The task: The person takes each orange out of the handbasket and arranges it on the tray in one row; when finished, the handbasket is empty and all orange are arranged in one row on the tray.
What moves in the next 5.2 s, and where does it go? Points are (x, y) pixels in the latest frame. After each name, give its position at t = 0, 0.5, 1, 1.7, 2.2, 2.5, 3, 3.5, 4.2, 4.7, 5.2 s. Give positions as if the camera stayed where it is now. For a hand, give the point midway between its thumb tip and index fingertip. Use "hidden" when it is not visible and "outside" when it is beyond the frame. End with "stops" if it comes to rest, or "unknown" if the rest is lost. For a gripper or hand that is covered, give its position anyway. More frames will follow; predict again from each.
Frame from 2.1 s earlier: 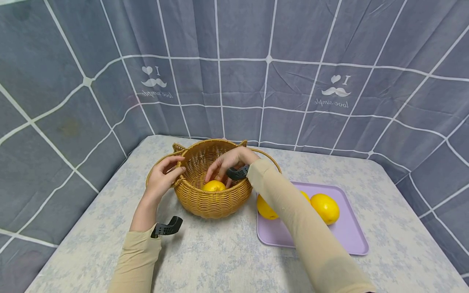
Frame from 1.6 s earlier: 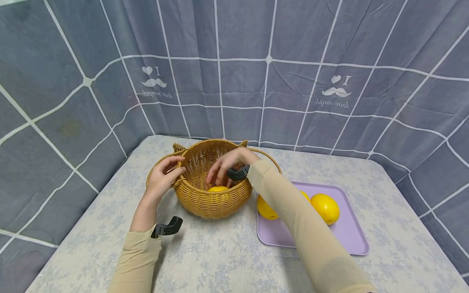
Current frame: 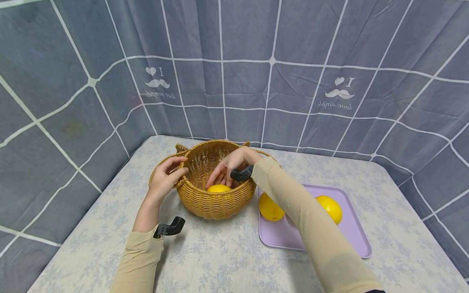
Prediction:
orange: (219, 189) (219, 188) (215, 185) (216, 183) (214, 182) (214, 181) (215, 179) (214, 171) (269, 154) (311, 169) (347, 185)
right hand: (214, 188) (213, 186) (209, 182) (210, 181) (209, 178) (210, 177) (210, 176) (210, 165) (266, 148) (309, 164) (346, 182)

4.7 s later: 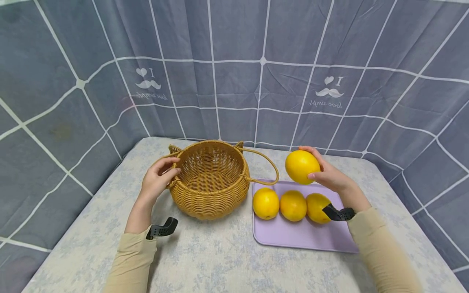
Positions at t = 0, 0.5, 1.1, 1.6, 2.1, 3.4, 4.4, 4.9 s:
orange: (302, 167) (337, 182) (352, 194) (351, 204) (350, 208) (345, 210) stops
right hand: (300, 162) (337, 179) (351, 191) (350, 201) (348, 205) (341, 206) stops

